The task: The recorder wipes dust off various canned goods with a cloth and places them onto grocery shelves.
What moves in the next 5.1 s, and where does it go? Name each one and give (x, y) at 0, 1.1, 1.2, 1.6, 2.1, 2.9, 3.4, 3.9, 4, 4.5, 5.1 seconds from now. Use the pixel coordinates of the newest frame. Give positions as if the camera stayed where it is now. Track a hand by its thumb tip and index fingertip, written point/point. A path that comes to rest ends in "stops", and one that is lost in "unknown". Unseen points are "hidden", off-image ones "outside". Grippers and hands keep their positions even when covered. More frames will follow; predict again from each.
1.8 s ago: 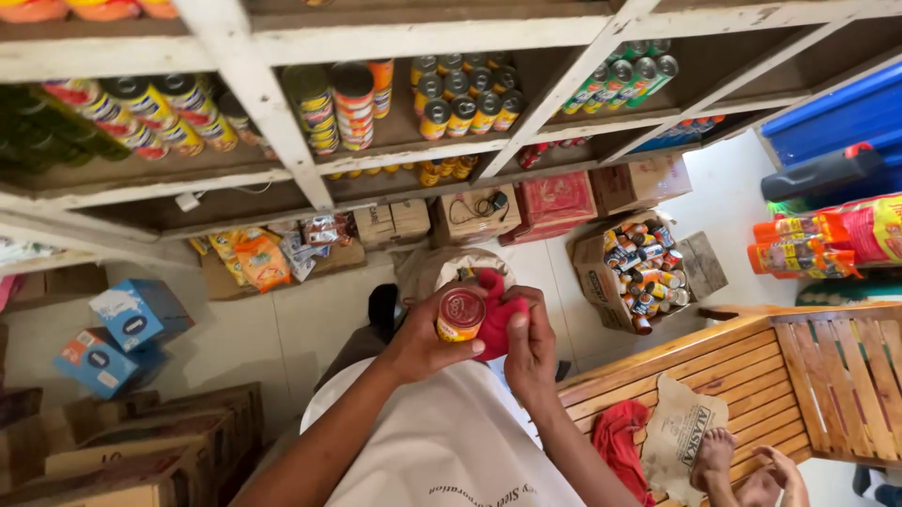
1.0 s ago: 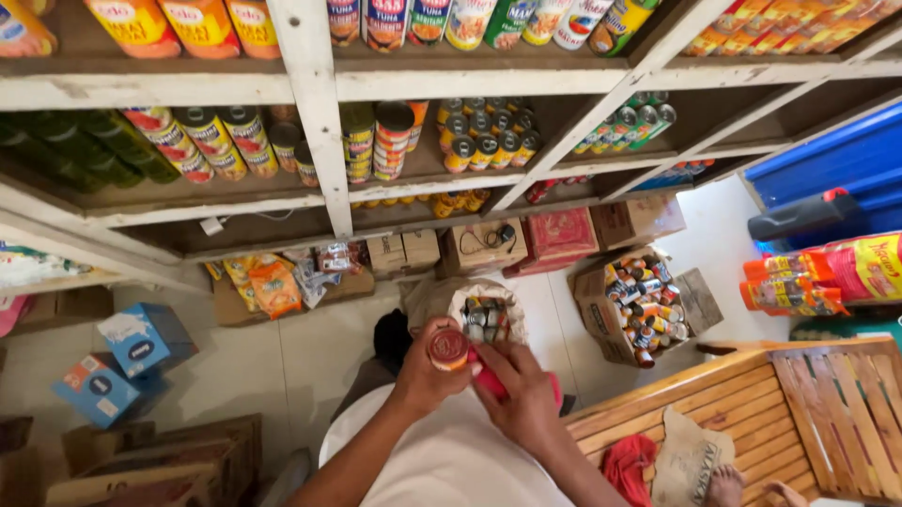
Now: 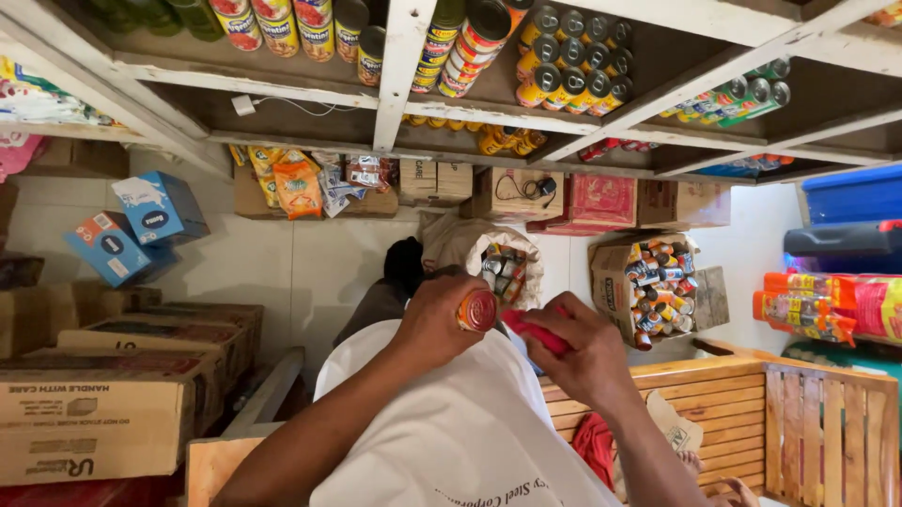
red cloth: (538, 334) (507, 355) (519, 332) (523, 344) (505, 348) (522, 334) (563, 318) (510, 340) (474, 355) (495, 324) (488, 334)
orange meat loaf can with red lid: (475, 311) (485, 331) (485, 327) (487, 327) (483, 332) (485, 323) (470, 304) (480, 311) (483, 297) (468, 331) (465, 314)
left hand: (487, 323)/(485, 291) (497, 337)/(503, 307) (500, 339)/(504, 309) (499, 333)/(501, 308) (498, 335)/(502, 305) (497, 328)/(499, 304) (457, 266)/(487, 276) (457, 258)/(499, 291) (459, 260)/(500, 280) (466, 267)/(500, 289) (469, 274)/(495, 276)
right hand: (528, 333)/(522, 309) (492, 358)/(498, 340) (501, 342)/(504, 325) (511, 339)/(512, 319) (487, 354)/(493, 333) (509, 329)/(514, 309) (557, 299)/(568, 290) (495, 334)/(491, 316) (482, 356)/(470, 336) (493, 329)/(483, 312) (481, 338)/(475, 318)

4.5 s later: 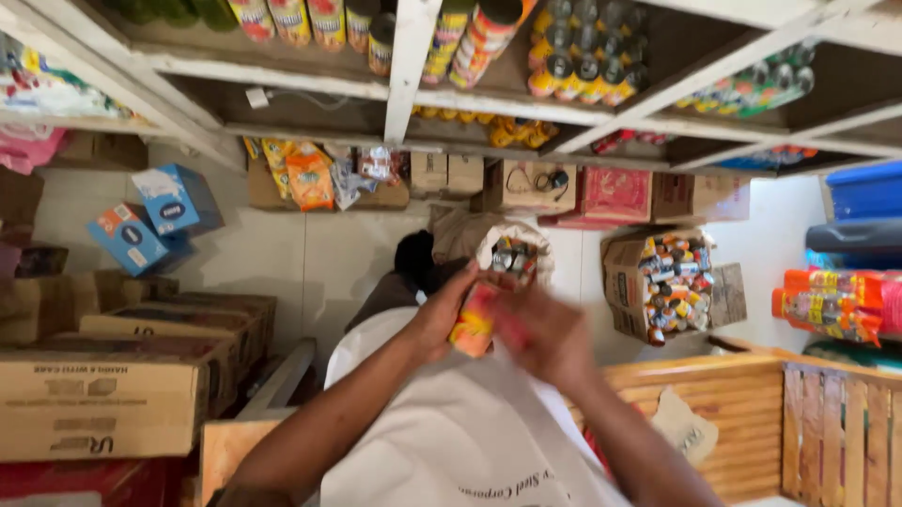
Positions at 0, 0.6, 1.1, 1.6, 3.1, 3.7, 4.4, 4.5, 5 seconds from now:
red cloth: (500, 318) (493, 328) (474, 343) (501, 300) (509, 307) (505, 314) (530, 315) (531, 319) (510, 293)
orange meat loaf can with red lid: (474, 327) (471, 310) (469, 308) (470, 315) (456, 270) (465, 288) (473, 261) (466, 263) (474, 293)
left hand: (472, 263)/(506, 285) (475, 270)/(500, 273) (474, 279)/(496, 281) (454, 254)/(502, 268) (425, 237)/(447, 249) (446, 251)/(457, 259) (461, 260)/(458, 231) (457, 262)/(455, 231) (462, 270)/(487, 277)
right hand: (498, 323)/(488, 305) (486, 332)/(480, 311) (477, 342)/(469, 320) (489, 315)/(483, 293) (500, 308)/(505, 288) (493, 314)/(497, 295) (514, 302)/(524, 287) (517, 301)/(527, 287) (497, 299)/(500, 274)

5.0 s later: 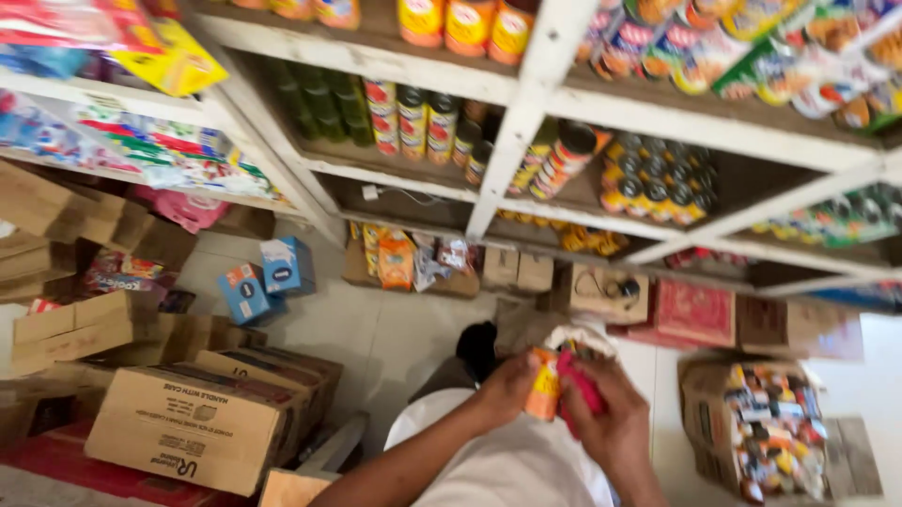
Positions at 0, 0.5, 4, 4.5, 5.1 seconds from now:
red cloth: (578, 386) (579, 407) hidden hidden (600, 448)
orange meat loaf can with red lid: (543, 384) (537, 395) outside outside hidden
left hand: (533, 360)/(556, 371) (549, 425)/(555, 371) outside (466, 252)/(459, 237) (452, 382)/(447, 379)

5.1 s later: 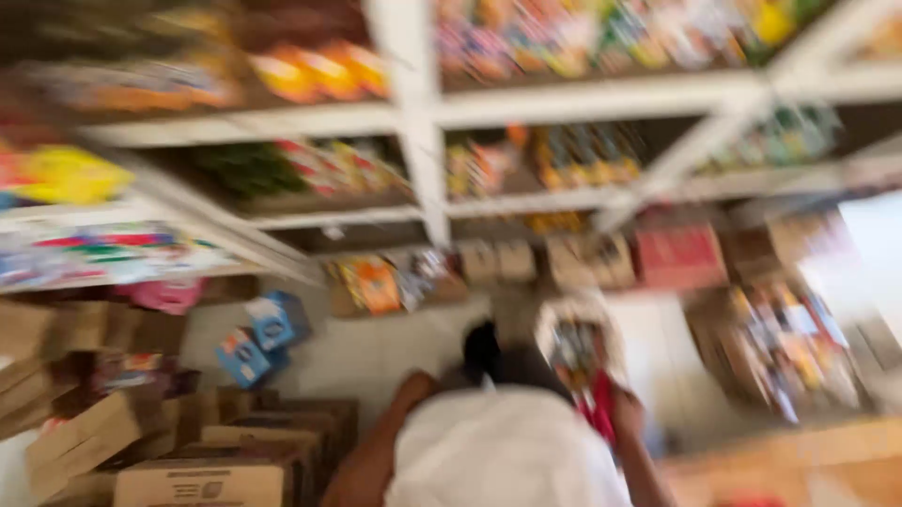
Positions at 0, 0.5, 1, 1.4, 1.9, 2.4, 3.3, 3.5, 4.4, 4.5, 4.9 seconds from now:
red cloth: (599, 408) (584, 440) (570, 457) (574, 435) (561, 402) (523, 414) (522, 434) (531, 419) (580, 346) (555, 348) (554, 369)
yellow-orange can with silver lid: hidden hidden hidden hidden hidden hidden hidden (543, 383) (533, 351) (532, 331) (533, 370)
left hand: (441, 383)/(436, 381) (428, 374)/(421, 376) (440, 355)/(432, 354) (467, 371)/(461, 351) (504, 380)/(501, 352) (502, 384)/(498, 357) (489, 380)/(493, 350) (485, 386)/(484, 359) (534, 325)/(540, 336) (522, 324)/(543, 339) (530, 334)/(552, 342)
right hand: (615, 384)/(606, 386) (589, 433)/(582, 440) (570, 423)/(566, 430) (571, 409)/(568, 418) (570, 377)/(565, 386) (542, 394)/(541, 401) (524, 401)/(523, 408) (538, 383)/(543, 399) (584, 319)/(583, 312) (541, 355)/(555, 331) (551, 357)/(559, 347)

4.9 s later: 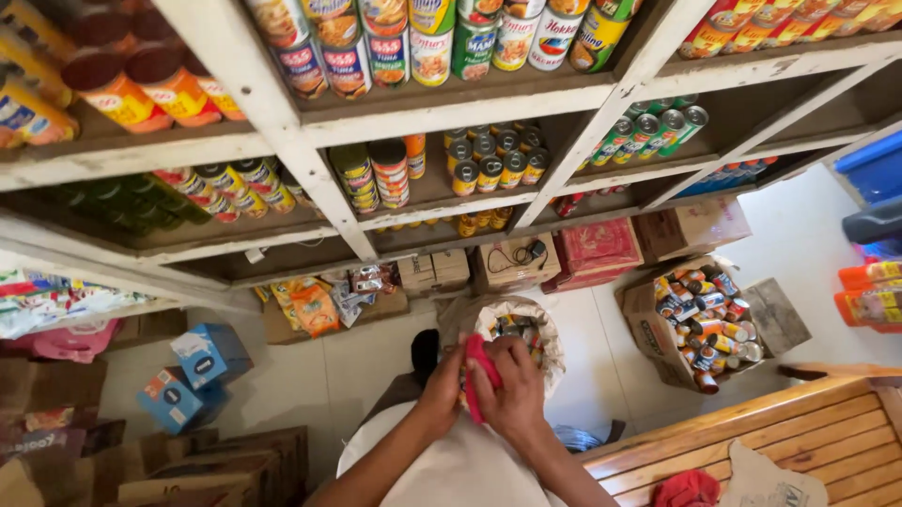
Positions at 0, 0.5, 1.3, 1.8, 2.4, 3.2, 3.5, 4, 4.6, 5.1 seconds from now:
red cloth: (478, 375) (468, 407) (468, 387) (454, 371) (440, 396) (440, 394) (452, 363) (442, 389) (475, 370) (498, 366)
yellow-orange can with silver lid: (465, 377) (473, 359) (456, 379) (438, 372) (432, 349) (445, 339) (435, 357) (439, 349) (452, 356) (463, 374)
left hand: (457, 340)/(482, 344) (454, 346)/(482, 344) (442, 347)/(466, 352) (431, 346)/(449, 340) (427, 344)/(440, 339) (427, 335)/(444, 327) (422, 340)/(442, 330) (413, 337)/(443, 330) (431, 344)/(453, 343) (482, 390)/(472, 354)
right hand: (473, 362)/(480, 350) (464, 393)/(473, 378) (468, 368)/(477, 360) (452, 349)/(462, 339) (439, 375)/(447, 360) (439, 371)/(446, 358) (446, 353)/(455, 341) (431, 388)/(440, 365) (473, 341)/(483, 332) (484, 340)/(487, 324)

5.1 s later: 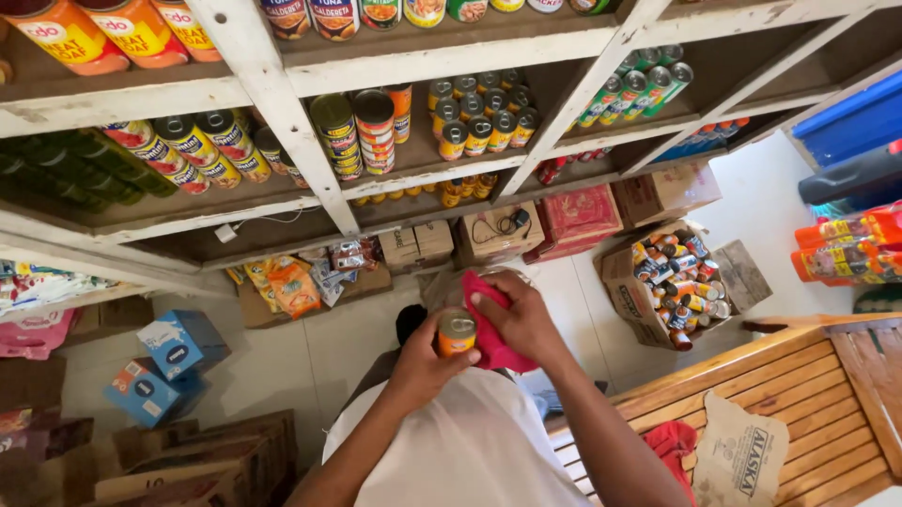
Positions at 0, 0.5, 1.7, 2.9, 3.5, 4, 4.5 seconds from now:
red cloth: (492, 324) (476, 345) (469, 350) (479, 370) (493, 346) stops
yellow-orange can with silver lid: (455, 334) (449, 311) (444, 340) (453, 329) (456, 332) stops
left hand: (476, 349)/(463, 314) (456, 339)/(455, 293) (449, 347)/(457, 307) (445, 344)/(459, 307) stops
right hand: (477, 298)/(479, 282) (461, 337)/(465, 321) (456, 343)/(455, 328) (463, 370)/(459, 352) (472, 332)/(473, 320) stops

